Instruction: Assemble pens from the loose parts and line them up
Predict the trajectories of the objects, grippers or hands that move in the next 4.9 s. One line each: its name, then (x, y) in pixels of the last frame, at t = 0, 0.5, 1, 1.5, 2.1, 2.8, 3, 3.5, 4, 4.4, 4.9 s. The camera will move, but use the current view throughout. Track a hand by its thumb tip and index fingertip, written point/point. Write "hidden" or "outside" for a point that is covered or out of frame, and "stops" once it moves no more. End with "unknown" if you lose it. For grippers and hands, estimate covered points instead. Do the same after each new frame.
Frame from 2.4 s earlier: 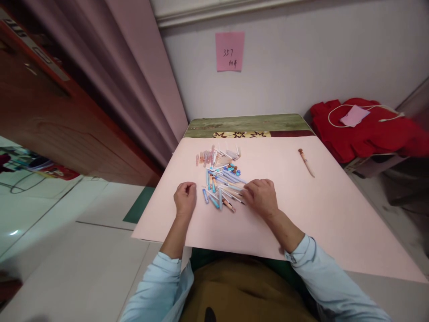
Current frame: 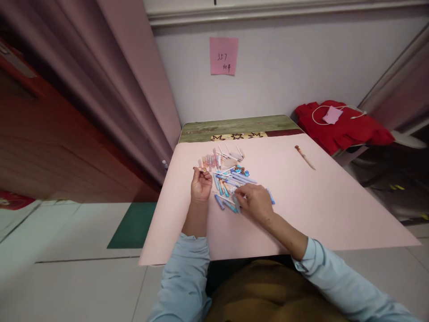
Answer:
light blue pen cap: (219, 202) (222, 199) (242, 197) (256, 205) stops
left hand: (196, 167)/(199, 170) (197, 167)/(200, 170) (201, 167)/(203, 170) (203, 167)/(204, 170) (202, 166)/(204, 170) (203, 167)/(205, 170) (202, 167)/(204, 170) (205, 166)/(207, 170) (199, 166)/(201, 170) (199, 167)/(201, 170) (204, 166)/(204, 168)
right hand: (237, 194)/(236, 195) (225, 200)/(226, 202) (244, 200)/(246, 200) (260, 187)/(258, 187) (263, 182)/(261, 182) (248, 193)/(248, 193) (245, 193)/(243, 194) (257, 194)/(256, 196) (245, 196)/(244, 198) (238, 197)/(239, 201) (244, 185)/(246, 189)

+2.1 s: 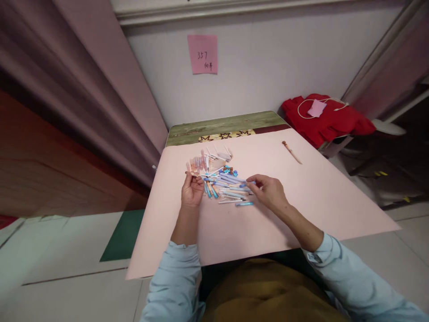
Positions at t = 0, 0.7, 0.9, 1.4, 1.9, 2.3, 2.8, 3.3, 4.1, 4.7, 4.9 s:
peach pen barrel: (194, 174) (195, 174) (195, 174) (197, 175) (191, 174) (192, 174) (195, 174) (217, 177) (221, 179) stops
left hand: (189, 171)/(191, 175) (189, 171)/(191, 175) (189, 171)/(191, 175) (192, 171)/(194, 174) (185, 171)/(187, 175) (186, 172)/(188, 175) (190, 171)/(190, 172) (217, 177)/(215, 177) (222, 178)/(222, 179) stops
right hand: (250, 183)/(248, 183) (237, 194)/(237, 195) (234, 195)/(232, 196) (245, 195)/(245, 197) (233, 198)/(232, 201) (227, 199)/(228, 203) (231, 188)/(234, 191) (234, 181)/(236, 179) (234, 182)/(229, 182) (233, 184)/(229, 184) (226, 186)/(230, 180)

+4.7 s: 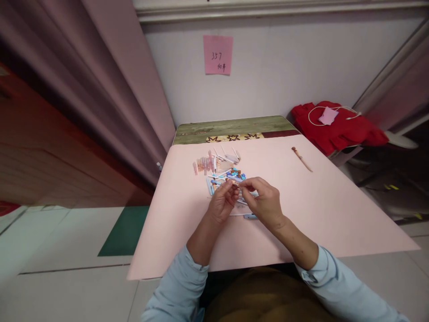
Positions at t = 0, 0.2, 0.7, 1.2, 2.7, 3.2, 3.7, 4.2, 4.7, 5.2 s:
peach pen barrel: (233, 182) (233, 182) (211, 173) (206, 174) (228, 179) (230, 181) (233, 183) (208, 173) stops
left hand: (232, 180)/(233, 183) (233, 181)/(233, 183) (207, 175)/(210, 174) (201, 175)/(204, 174) (228, 179)/(229, 179) (231, 180)/(231, 182) (233, 182)/(233, 184) (204, 175)/(207, 171) stops
right hand: (245, 187)/(241, 187) (238, 188)/(242, 182) (250, 203)/(248, 205) (239, 204)/(239, 206) (243, 187)/(243, 186) (244, 187)/(242, 187) (238, 188)/(245, 187) (243, 192)/(244, 194) (230, 202)/(230, 203) (241, 200)/(239, 201)

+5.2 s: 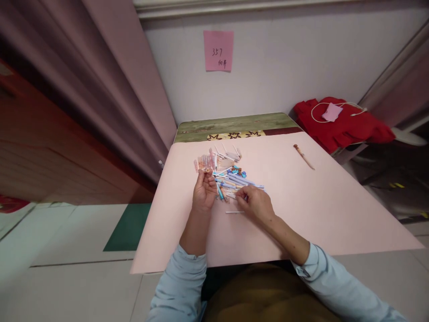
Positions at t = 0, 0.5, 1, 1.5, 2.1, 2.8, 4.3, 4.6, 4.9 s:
peach pen barrel: (206, 170) (206, 170) (206, 170) (217, 173) (243, 188) (261, 187) (206, 170) (211, 168) (209, 169)
left hand: (202, 171)/(207, 171) (201, 171)/(206, 171) (202, 170)/(206, 172) (213, 172)/(216, 172) (240, 187)/(244, 187) (260, 186)/(263, 187) (202, 170)/(206, 168) stops
right hand: (242, 197)/(239, 198) (229, 198)/(229, 199) (219, 196)/(220, 197) (244, 190)/(240, 189) (261, 191)/(252, 189) (278, 188)/(270, 185) (255, 209)/(255, 208) (258, 206)/(256, 203) (261, 190)/(258, 191)

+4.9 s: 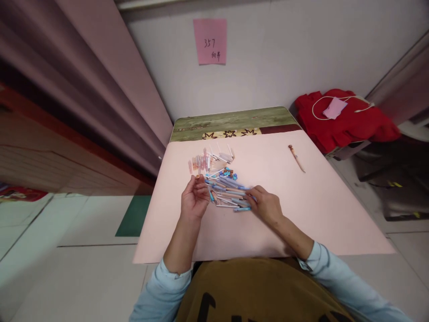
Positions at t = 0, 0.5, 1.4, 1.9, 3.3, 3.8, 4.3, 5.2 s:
peach pen barrel: (198, 177) (194, 178) (202, 181) (202, 184) (207, 193) (218, 197) (239, 205) (240, 205)
white ink refill: (227, 206) (227, 206) (227, 206) (227, 206) (223, 207) (239, 176) (237, 175) (234, 183)
left hand: (194, 178)/(197, 177) (192, 178)/(193, 178) (199, 182)/(200, 182) (199, 184)/(201, 184) (195, 189)/(200, 187) (209, 189)/(212, 189) (230, 194)/(234, 194) (232, 195)/(234, 194)
right hand: (248, 196)/(246, 195) (253, 194)/(250, 192) (260, 190)/(259, 188) (240, 196)/(240, 198) (232, 206)/(233, 208) (239, 184)/(238, 180) (235, 173)/(234, 177) (233, 187)/(233, 193)

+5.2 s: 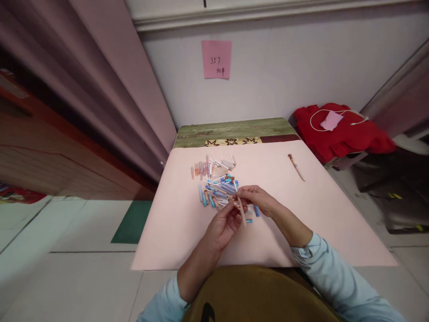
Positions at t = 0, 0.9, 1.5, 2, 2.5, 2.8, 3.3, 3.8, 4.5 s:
peach pen barrel: (242, 211) (239, 206) (242, 202) (244, 200) (246, 201) (247, 202) (247, 203) (246, 205) (243, 196)
left hand: (234, 200)/(236, 200) (231, 194)/(234, 194) (222, 192)/(224, 192) (224, 192)/(227, 192) (228, 192)/(231, 193) (231, 193)/(232, 194) (232, 193)/(233, 194) (233, 194)/(235, 195) (232, 185)/(233, 187)
right hand: (235, 193)/(235, 199) (239, 208)/(241, 208) (252, 209)/(252, 210) (253, 206)/(253, 202) (255, 206)/(257, 203) (256, 208)/(256, 205) (254, 209)/(254, 208) (253, 211)/(251, 209) (245, 200)/(248, 202)

